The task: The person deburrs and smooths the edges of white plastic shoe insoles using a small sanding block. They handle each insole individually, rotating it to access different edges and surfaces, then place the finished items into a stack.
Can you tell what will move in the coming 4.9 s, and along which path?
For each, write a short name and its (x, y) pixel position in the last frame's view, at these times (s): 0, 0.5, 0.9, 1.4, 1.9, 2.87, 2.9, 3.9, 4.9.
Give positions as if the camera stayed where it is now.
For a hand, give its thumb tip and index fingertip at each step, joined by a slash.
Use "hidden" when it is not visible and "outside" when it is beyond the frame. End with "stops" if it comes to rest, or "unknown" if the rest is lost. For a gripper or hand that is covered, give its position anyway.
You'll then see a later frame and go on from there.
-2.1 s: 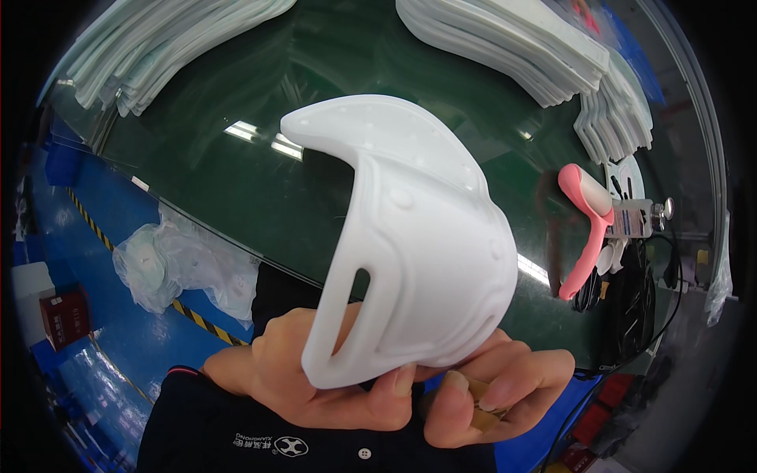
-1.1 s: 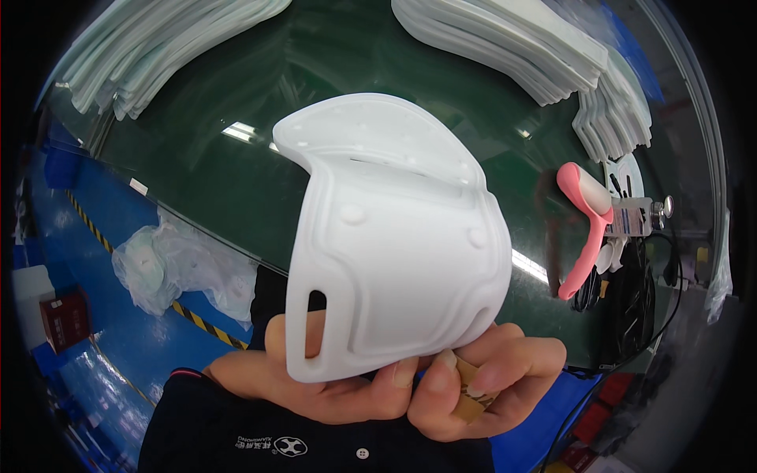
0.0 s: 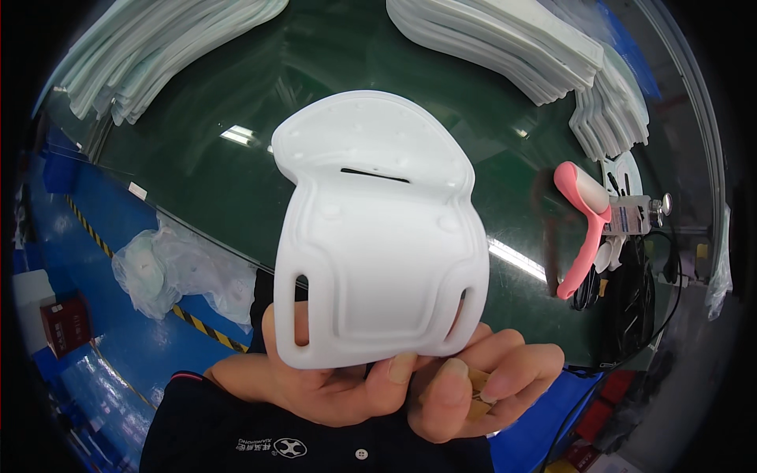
white plastic insole with slots: (381, 222) (382, 220) (383, 215) (384, 229) (388, 232) (366, 136) (362, 116) (470, 282) (434, 268)
small tan sanding block: (478, 393) (477, 389) (478, 386) (485, 411) (483, 397) (500, 239) (518, 248) (583, 412) (541, 399)
left hand: (399, 342)/(416, 307) (409, 353)/(421, 319) (408, 351)/(417, 286) (404, 342)/(402, 271) (399, 382)/(412, 325) (275, 178)/(270, 151) (236, 132)/(240, 107) (514, 377)/(511, 313) (458, 340)/(495, 316)
right hand: (428, 367)/(493, 376) (422, 370)/(484, 377) (426, 362)/(497, 365) (438, 416)/(504, 388) (434, 375)/(504, 380) (508, 224)/(507, 190) (526, 234)/(526, 201) (532, 392)/(587, 381) (508, 351)/(553, 359)

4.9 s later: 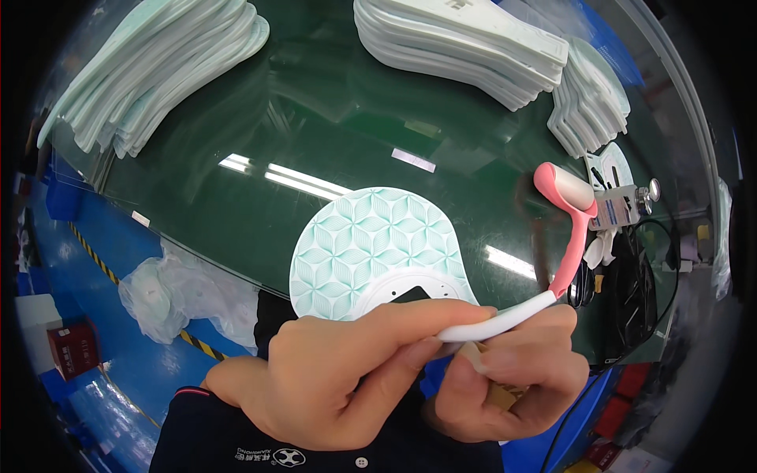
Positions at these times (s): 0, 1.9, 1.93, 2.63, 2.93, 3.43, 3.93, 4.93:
white plastic insole with slots: (393, 272) (385, 264) (382, 263) (383, 260) (383, 260) (398, 244) (380, 254) (377, 256)
small tan sanding block: (504, 390) (492, 367) (502, 370) (505, 372) (514, 363) (564, 284) (526, 373) (530, 302)
left hand: (417, 335)/(456, 313) (416, 327)/(441, 297) (414, 327)/(440, 298) (403, 323)/(429, 297) (400, 317)/(425, 293) (376, 307)/(402, 272) (392, 321)/(419, 272) (379, 327)/(405, 277)
right hand: (470, 345)/(509, 349) (456, 326)/(510, 341) (458, 326)/(512, 338) (457, 321)/(509, 341) (463, 312)/(521, 318) (540, 252)/(587, 258) (472, 329)/(534, 324) (488, 287)/(531, 274)

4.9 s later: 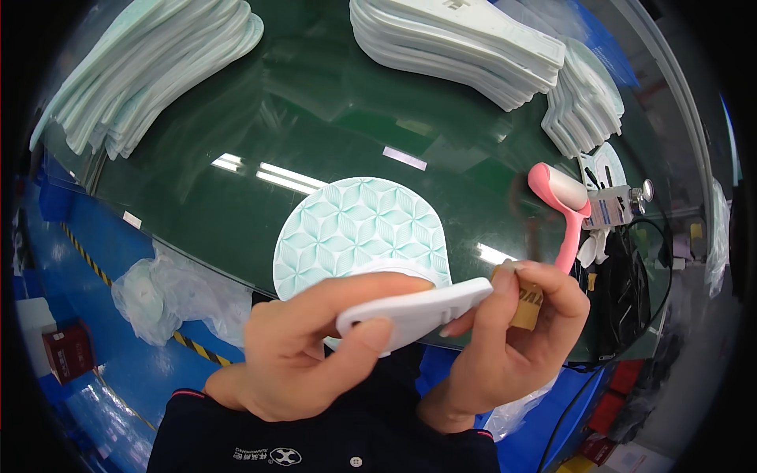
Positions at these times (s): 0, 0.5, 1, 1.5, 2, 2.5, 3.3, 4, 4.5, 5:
white plastic insole with slots: (376, 260) (392, 268) (387, 264) (393, 261) (321, 149) (340, 239) (367, 263) (364, 249) stops
small tan sanding block: (526, 303) (545, 366) (507, 332) (535, 266) (579, 283) (542, 328) (507, 400) (467, 394) (525, 355) (547, 338)
left hand: (379, 330)/(404, 281) (354, 347)/(387, 287) (361, 328)/(389, 275) (389, 346)/(399, 291) (166, 190)/(250, 139) (403, 329)/(389, 234) (374, 369)/(403, 318) (387, 352)/(390, 314) (383, 343)/(385, 315) (377, 346)/(376, 309)
right hand: (485, 288)/(527, 275) (478, 354)/(537, 332) (469, 307)/(519, 283) (511, 246)/(553, 223) (548, 264)/(577, 242) (526, 326)/(539, 297) (459, 400)/(522, 365) (425, 370)/(470, 369) (473, 338)/(523, 330) (502, 324)/(553, 312)

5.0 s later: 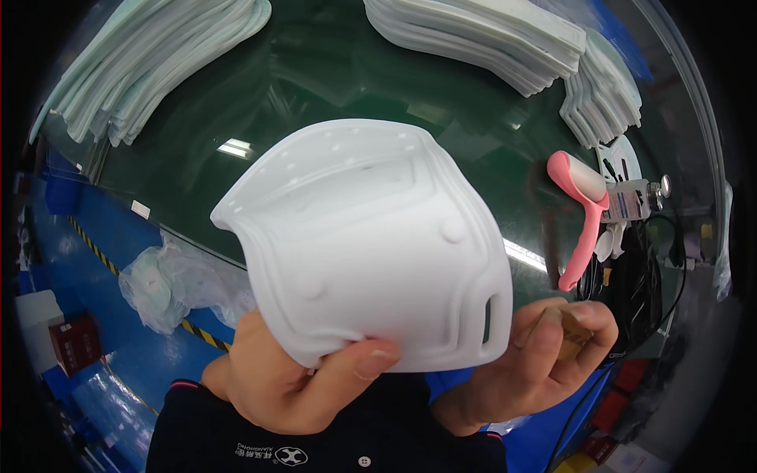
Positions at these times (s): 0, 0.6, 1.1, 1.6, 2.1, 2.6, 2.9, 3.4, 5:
white plastic insole with slots: (369, 236) (360, 251) (365, 245) (381, 236) (375, 216) (360, 228) (377, 231) (373, 228) (390, 226)
small tan sanding block: (569, 336) (517, 407) (479, 394) (503, 386) (532, 353) (489, 371) (474, 407) (481, 388) (491, 391)
left hand: (388, 343)/(388, 302) (396, 381)/(398, 332) (397, 362)/(412, 323) (402, 360)/(421, 325) (414, 346)/(416, 303) (387, 370)/(390, 327) (387, 376)/(396, 340) (380, 366)/(390, 337) (387, 359)/(393, 331)
right hand: (522, 319)/(576, 308) (451, 389)/(532, 384) (435, 373)/(484, 367) (426, 359)/(479, 351) (474, 340)/(523, 320) (430, 361)/(488, 324) (401, 385)/(452, 370) (414, 380)/(473, 353) (417, 363)/(485, 358)

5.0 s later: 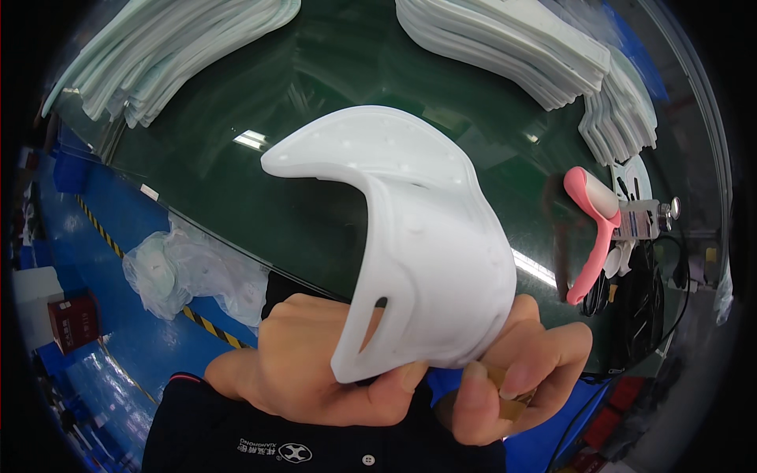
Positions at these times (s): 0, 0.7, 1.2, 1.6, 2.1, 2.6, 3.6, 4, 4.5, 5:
white plastic insole with slots: (423, 231) (408, 232) (421, 235) (425, 252) (419, 258) (412, 261) (405, 248) stops
small tan sanding block: (511, 397) (495, 385) (537, 407) (516, 421) (502, 421) (502, 407) (500, 401) (504, 406) (510, 396) (507, 404)
left hand: (410, 363)/(421, 336) (415, 362)/(424, 338) (419, 369)/(427, 342) (419, 383)/(428, 356) (417, 384)/(422, 355) (420, 366)/(428, 344) (424, 347)/(422, 306) (423, 362)/(438, 335) (411, 349)/(439, 334) (408, 352)/(440, 337)
right hand: (442, 368)/(508, 366) (442, 355)/(491, 368) (485, 380)/(540, 370) (487, 422)/(540, 400) (481, 421)/(535, 407) (465, 401)/(522, 398) (445, 379)/(514, 377) (452, 386)/(502, 398) (464, 378)/(520, 361) (479, 403)/(532, 377)

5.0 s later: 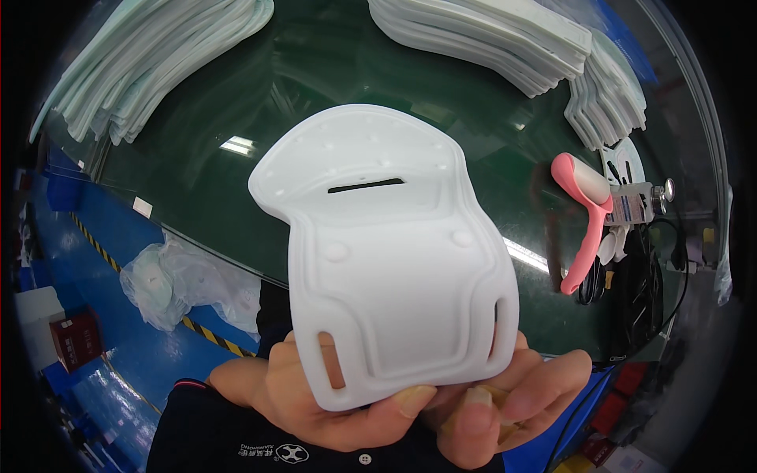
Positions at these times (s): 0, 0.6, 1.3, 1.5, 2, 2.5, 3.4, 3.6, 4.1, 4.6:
white plastic insole with slots: (388, 246) (395, 247) (388, 248) (389, 241) (392, 238) (397, 239) (403, 229) (403, 243) (429, 216) (440, 243)
small tan sanding block: (494, 404) (511, 402) (503, 396) (506, 394) (499, 405) (481, 406) (551, 343) (565, 351) (518, 416) (534, 384)
left hand: (396, 352)/(426, 336) (397, 349)/(429, 329) (398, 348)/(426, 329) (396, 346)/(422, 329) (401, 350)/(418, 336) (407, 349)/(415, 337) (435, 369)/(444, 323) (393, 388)/(445, 306) (433, 324)/(457, 284) (448, 358)/(463, 301)
right hand: (464, 404)/(521, 376) (444, 398)/(515, 371) (440, 389)/(505, 366) (444, 381)/(493, 356) (450, 370)/(505, 389) (458, 365)/(522, 380) (514, 336)/(576, 327) (538, 334)/(580, 321) (482, 374)/(545, 381) (496, 340)/(545, 355)

